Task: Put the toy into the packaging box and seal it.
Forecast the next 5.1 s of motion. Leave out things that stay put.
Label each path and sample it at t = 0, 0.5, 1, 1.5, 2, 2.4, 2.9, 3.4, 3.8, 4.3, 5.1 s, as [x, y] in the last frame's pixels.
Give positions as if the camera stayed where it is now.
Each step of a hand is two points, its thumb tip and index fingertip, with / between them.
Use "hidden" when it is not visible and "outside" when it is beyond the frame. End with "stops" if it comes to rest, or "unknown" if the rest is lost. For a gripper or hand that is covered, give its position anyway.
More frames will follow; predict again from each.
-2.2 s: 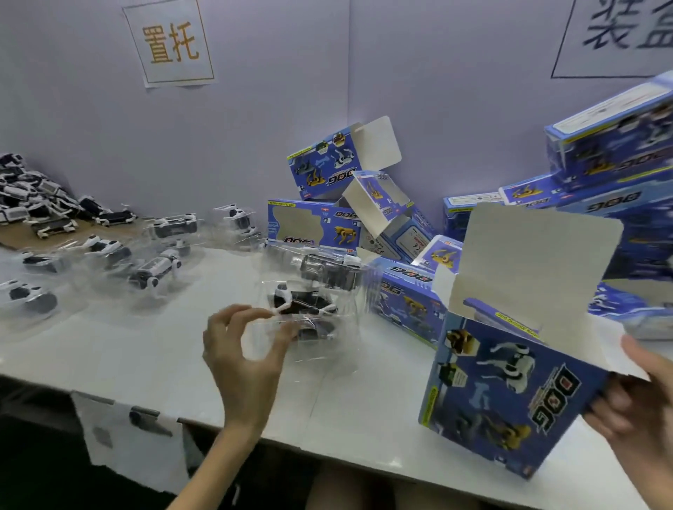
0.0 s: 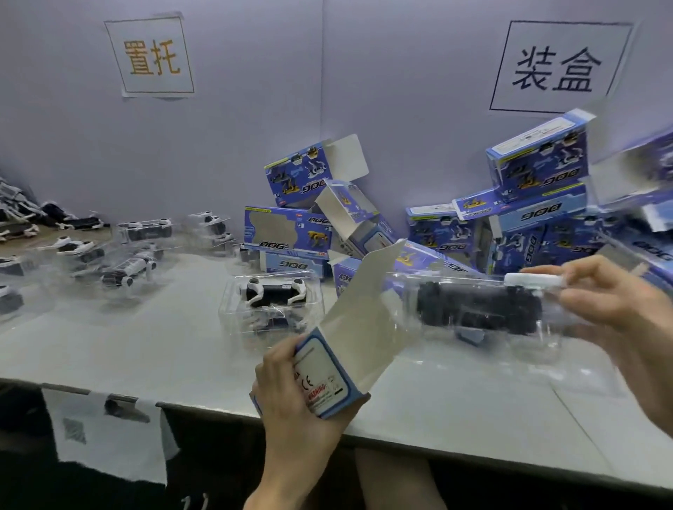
blue DOG toy box: [331, 352] [325, 352] [332, 366] [336, 357] [380, 326] [388, 351] [392, 352] [394, 356] [396, 361] [403, 361] [404, 361]
toy robot dog in clear tray: [478, 307] [461, 319] [448, 335] [362, 329] [374, 282] [382, 309] hidden hidden hidden hidden hidden
left hand: [372, 396]/[309, 333] [360, 397]/[299, 335] [363, 407]/[317, 341] [368, 395]/[314, 338] [384, 328]/[347, 302] [378, 369]/[358, 323] [371, 363]/[357, 321] [387, 310]/[372, 270] [414, 313]/[404, 306] [444, 350]/[418, 299] [453, 347]/[417, 293]
right hand: [568, 331]/[567, 318] [539, 362]/[523, 301] [510, 380]/[495, 324] [526, 298]/[517, 255] [536, 321]/[517, 292] [480, 273]/[474, 294] [354, 285]/[377, 304] [365, 287]/[377, 305] [383, 266]/[394, 283] [487, 262]/[482, 254] [441, 301]/[442, 287]

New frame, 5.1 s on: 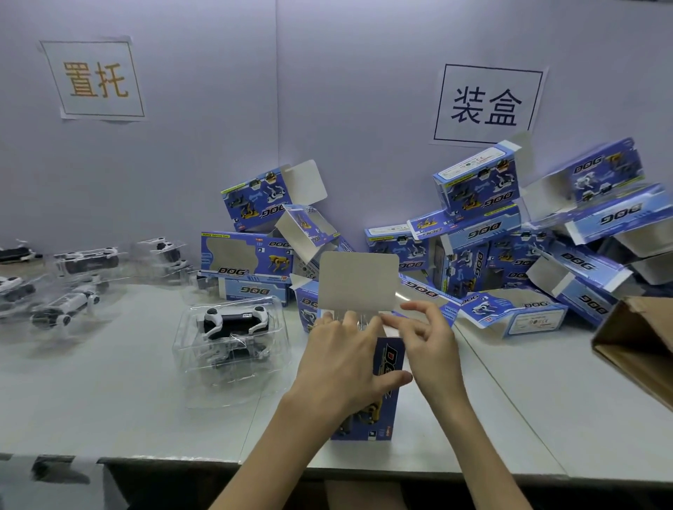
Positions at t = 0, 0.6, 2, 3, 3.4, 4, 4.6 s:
left hand: [413, 365]/[377, 315] [404, 373]/[384, 319] [405, 365]/[386, 329] [406, 368]/[389, 322] [395, 379]/[385, 311] [381, 385]/[381, 342] [363, 392]/[375, 376]
right hand: [400, 321]/[400, 307] [376, 287]/[399, 221] [322, 238]/[353, 266] [322, 256]/[365, 281] [348, 264]/[352, 277] [357, 321]/[343, 312] [354, 330]/[338, 319]

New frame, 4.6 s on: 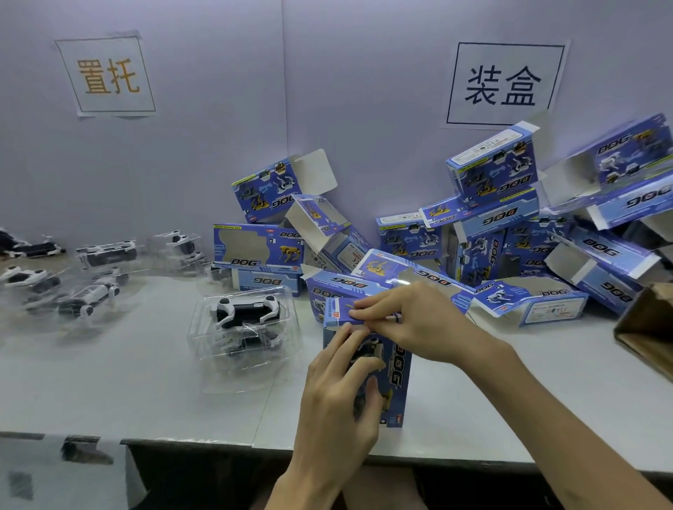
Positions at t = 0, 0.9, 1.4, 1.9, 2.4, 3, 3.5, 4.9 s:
blue DOG toy box: [373, 365] [369, 368] [367, 370] [365, 369] [365, 369] [377, 362] [473, 375] hidden
blue DOG toy box: [415, 278] [415, 278] [415, 278] [415, 278] [415, 278] [415, 278] [415, 278] [468, 286]
left hand: [372, 379]/[384, 364] [348, 349]/[362, 328] [354, 336]/[359, 315] [352, 333]/[358, 319] [353, 331]/[361, 315] [383, 358]/[340, 291] [414, 438]/[421, 364] [374, 409]/[376, 399]
right hand: [362, 318]/[346, 307] [399, 316]/[397, 313] [400, 337]/[396, 320] [401, 335]/[395, 322] [399, 333]/[390, 320] [431, 332]/[427, 333] [525, 391]/[488, 387] [487, 312]/[490, 319]

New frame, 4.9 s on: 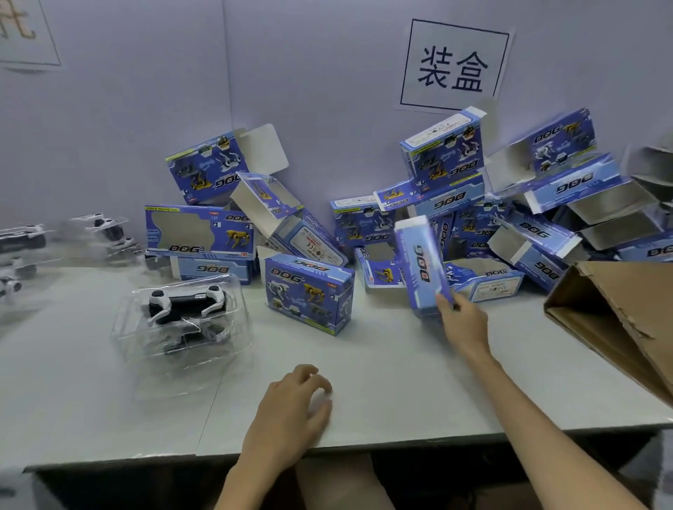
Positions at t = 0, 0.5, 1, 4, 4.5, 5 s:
blue DOG toy box: [423, 268] [350, 337] [319, 353] hidden hidden [316, 327]
toy robot dog in clear tray: [186, 305] [186, 305] [186, 305] [184, 307] [186, 298] [204, 192]
left hand: [331, 398]/[333, 388] [319, 370]/[307, 341] [326, 379]/[280, 333] unknown
right hand: [440, 293]/[442, 300] [405, 358]/[384, 361] [383, 277]/[378, 309] [157, 347]/[149, 293] [168, 313]/[166, 306] [213, 132]/[197, 134]

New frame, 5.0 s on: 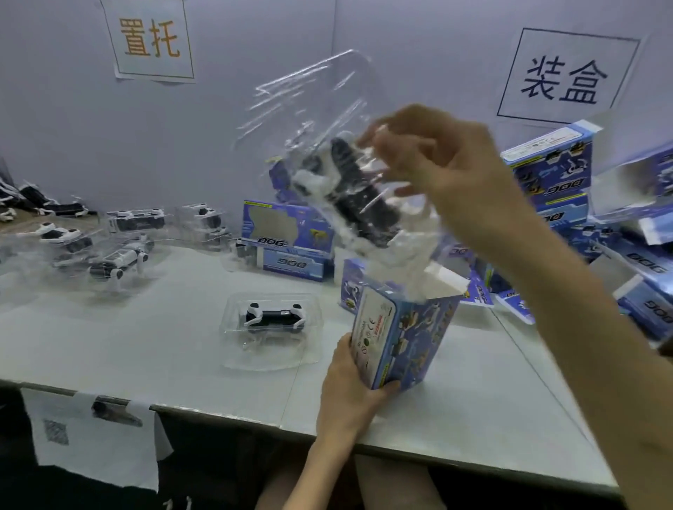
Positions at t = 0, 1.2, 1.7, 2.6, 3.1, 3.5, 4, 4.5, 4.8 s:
blue DOG toy box: [405, 331] [402, 335] [430, 356] [441, 366] [439, 368] stops
toy robot dog in clear tray: [352, 195] [400, 300] [426, 315] hidden hidden hidden hidden hidden hidden
left hand: [407, 382]/[371, 332] [408, 388]/[366, 341] [423, 409]/[386, 352] [440, 324]/[430, 293] [464, 309]/[440, 286] [493, 342]/[460, 295] [489, 345]/[447, 299] [503, 353]/[454, 302] [501, 365]/[443, 321]
right hand: [370, 143]/[360, 145] [478, 162]/[457, 167] [420, 247]/[451, 267] [418, 288]/[421, 311] [424, 269]/[432, 289] [468, 295]/[481, 286] [471, 293]/[457, 294] [478, 288]/[458, 296] [474, 283]/[456, 296]

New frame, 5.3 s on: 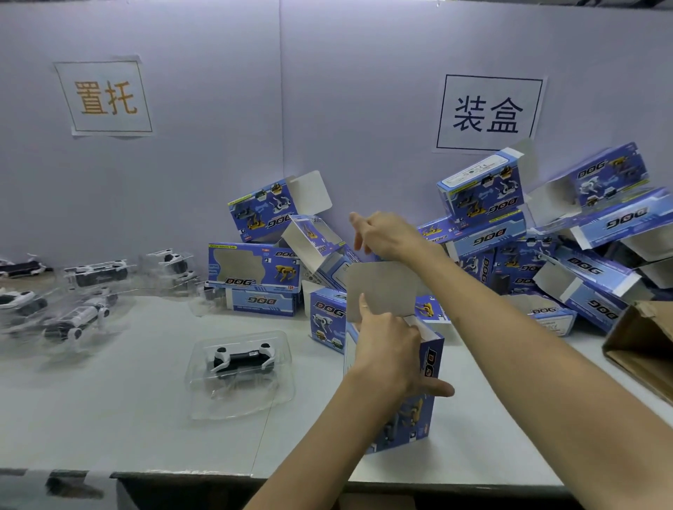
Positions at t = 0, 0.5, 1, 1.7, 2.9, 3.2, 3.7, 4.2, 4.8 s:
left hand: [452, 381]/[404, 345] [449, 380]/[400, 352] [448, 382]/[400, 350] [448, 381]/[404, 351] [431, 373]/[406, 334] [394, 358]/[403, 338] [394, 362]/[402, 331] [396, 395]/[402, 375] [396, 393]/[403, 373]
right hand: [351, 212]/[358, 252] [351, 224]/[361, 264] [349, 235]/[373, 267] [361, 240]/[375, 275] [359, 265]/[353, 282] [388, 323]/[369, 317] [389, 314]/[373, 302] [390, 335]/[369, 320] [412, 331]/[405, 321]

